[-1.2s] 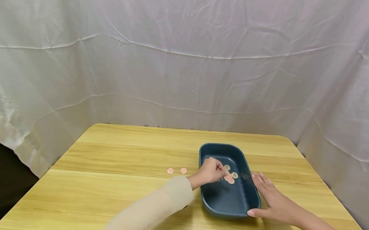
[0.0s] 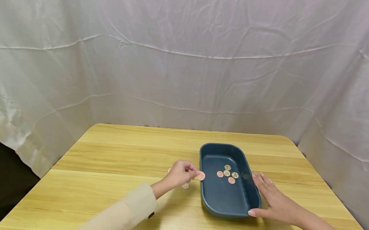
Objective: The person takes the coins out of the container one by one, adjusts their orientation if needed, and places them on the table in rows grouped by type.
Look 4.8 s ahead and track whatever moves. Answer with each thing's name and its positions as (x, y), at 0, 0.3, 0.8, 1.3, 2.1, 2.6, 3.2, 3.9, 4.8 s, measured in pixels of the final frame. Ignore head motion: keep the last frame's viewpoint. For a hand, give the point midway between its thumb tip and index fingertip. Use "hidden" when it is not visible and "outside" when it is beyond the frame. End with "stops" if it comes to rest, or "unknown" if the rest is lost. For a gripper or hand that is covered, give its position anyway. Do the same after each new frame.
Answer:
copper coin: (201, 176) (192, 176) (174, 175) (162, 172) (158, 170) stops
left hand: (199, 175) (189, 175) (172, 175) (160, 171) (156, 171) (157, 173) (163, 163) (191, 167) (229, 168)

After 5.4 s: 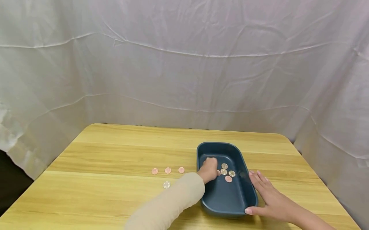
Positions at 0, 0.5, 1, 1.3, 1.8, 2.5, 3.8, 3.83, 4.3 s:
copper coin: (218, 173) (218, 173) (220, 176) (224, 178) (224, 173) (196, 165) (150, 166) (149, 166) (139, 170)
left hand: (219, 173) (218, 173) (218, 174) (221, 174) (222, 171) (195, 165) (148, 166) (147, 166) (138, 171)

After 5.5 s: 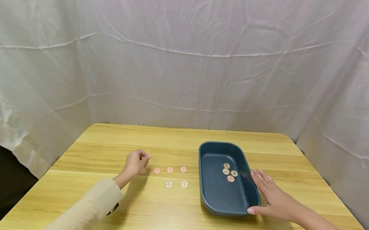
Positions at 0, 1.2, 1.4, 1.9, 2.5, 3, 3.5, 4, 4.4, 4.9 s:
gold coin: (226, 171) (226, 171) (226, 171) (226, 171) (227, 171) (227, 172) (226, 173) (226, 176) (228, 180) (227, 175)
left hand: (150, 159) (199, 158) (210, 160) (228, 160) (226, 169) (228, 170) (227, 173) (226, 176) (226, 177) (225, 174)

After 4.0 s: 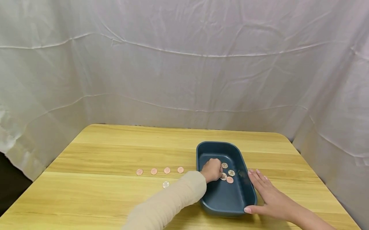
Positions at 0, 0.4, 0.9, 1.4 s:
gold coin: (223, 176) (225, 179) (224, 175) (213, 171)
left hand: (223, 176) (223, 177) (222, 173) (212, 169)

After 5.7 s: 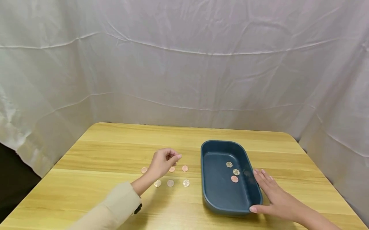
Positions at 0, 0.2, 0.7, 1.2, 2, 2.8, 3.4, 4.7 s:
left hand: (181, 157) (192, 157) (214, 161) (232, 165) (237, 177) (240, 184) (239, 186) (229, 176)

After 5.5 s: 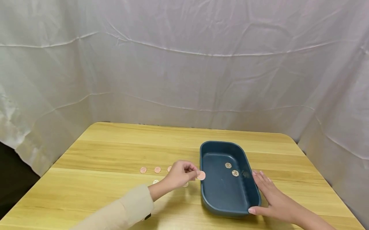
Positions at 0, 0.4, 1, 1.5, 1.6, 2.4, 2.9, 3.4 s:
copper coin: (201, 175) (181, 173) (152, 172) (135, 168) (133, 170) stops
left hand: (200, 174) (181, 172) (151, 172) (134, 169) (131, 170) (129, 172) (133, 167) (165, 165)

